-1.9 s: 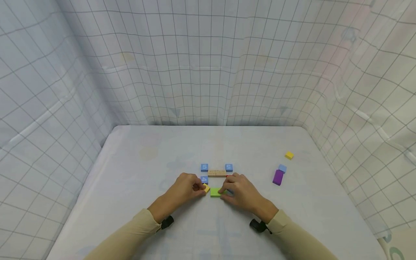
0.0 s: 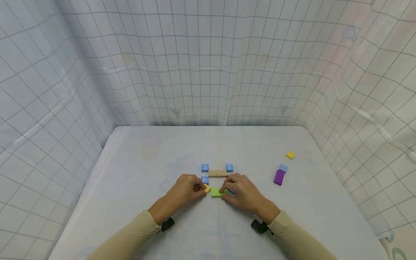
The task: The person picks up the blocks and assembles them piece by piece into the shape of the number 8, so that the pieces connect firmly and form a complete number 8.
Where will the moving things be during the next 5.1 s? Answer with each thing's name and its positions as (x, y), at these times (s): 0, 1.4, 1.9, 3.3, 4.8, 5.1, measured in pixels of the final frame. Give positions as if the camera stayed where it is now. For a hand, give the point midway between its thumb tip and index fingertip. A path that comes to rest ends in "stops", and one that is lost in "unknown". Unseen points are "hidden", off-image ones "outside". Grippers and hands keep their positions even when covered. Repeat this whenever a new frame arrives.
left hand: (199, 191) (198, 191) (199, 190) (196, 181) stops
right hand: (215, 195) (226, 191) (226, 191) (229, 180) stops

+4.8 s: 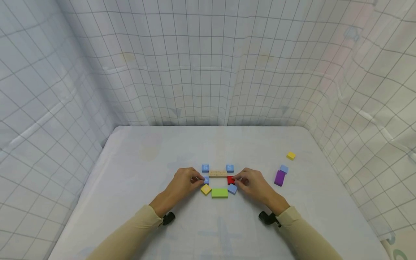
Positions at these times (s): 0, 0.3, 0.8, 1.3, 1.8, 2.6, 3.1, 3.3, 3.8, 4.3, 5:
light blue square block: (284, 169) (284, 169) (284, 169) (284, 169) (283, 169) (282, 168) (280, 167) (277, 167) (266, 164) (254, 162) (239, 160)
left hand: (196, 182) (197, 182) (197, 172) (200, 168) stops
right hand: (228, 182) (228, 181) (233, 180) (249, 173) (268, 166) (275, 170) (272, 168) (270, 167) (259, 163) (248, 162) (234, 160)

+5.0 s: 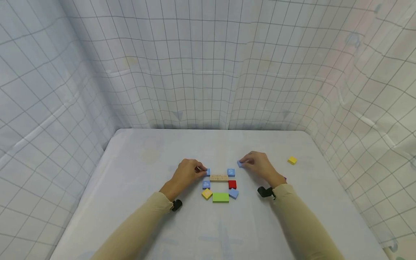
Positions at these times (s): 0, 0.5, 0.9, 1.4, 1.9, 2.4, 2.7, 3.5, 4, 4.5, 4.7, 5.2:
light blue square block: (240, 164) (233, 163) (230, 163) stops
right hand: (235, 164) (228, 163) (225, 162) (224, 164) (224, 164) (224, 164) (224, 165) (224, 164) (231, 162) (260, 157) (271, 157) (282, 161)

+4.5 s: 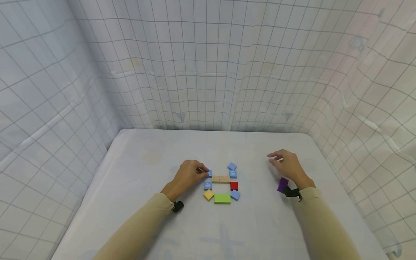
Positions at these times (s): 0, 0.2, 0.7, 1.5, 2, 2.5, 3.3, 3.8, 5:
yellow square block: (295, 163) (295, 163) (295, 163) (282, 162) (267, 160) (251, 158) (234, 156) (223, 156) (209, 163)
right hand: (262, 158) (273, 159) (284, 163) (274, 163) (259, 160) (245, 159) (229, 155) (217, 156) (203, 163)

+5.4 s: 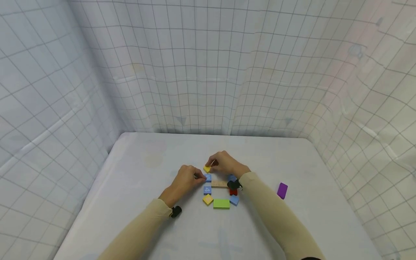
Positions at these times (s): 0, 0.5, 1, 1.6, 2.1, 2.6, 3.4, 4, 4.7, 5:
left hand: (199, 179) (199, 179) (199, 180) (199, 180) (199, 179) (198, 180) (198, 180) (198, 175) (199, 169) (199, 169)
right hand: (201, 169) (202, 170) (201, 171) (201, 170) (202, 169) (220, 163) (256, 173) (272, 189) stops

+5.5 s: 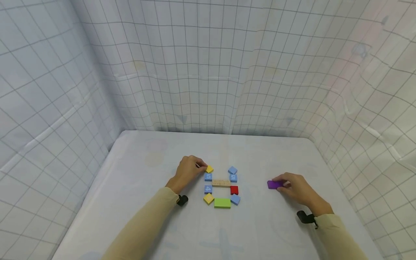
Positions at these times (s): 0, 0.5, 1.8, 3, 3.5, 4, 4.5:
purple rectangular block: (275, 185) (266, 179) (237, 161) (221, 165) (221, 167) stops
right hand: (268, 185) (260, 180) (232, 161) (217, 163) stops

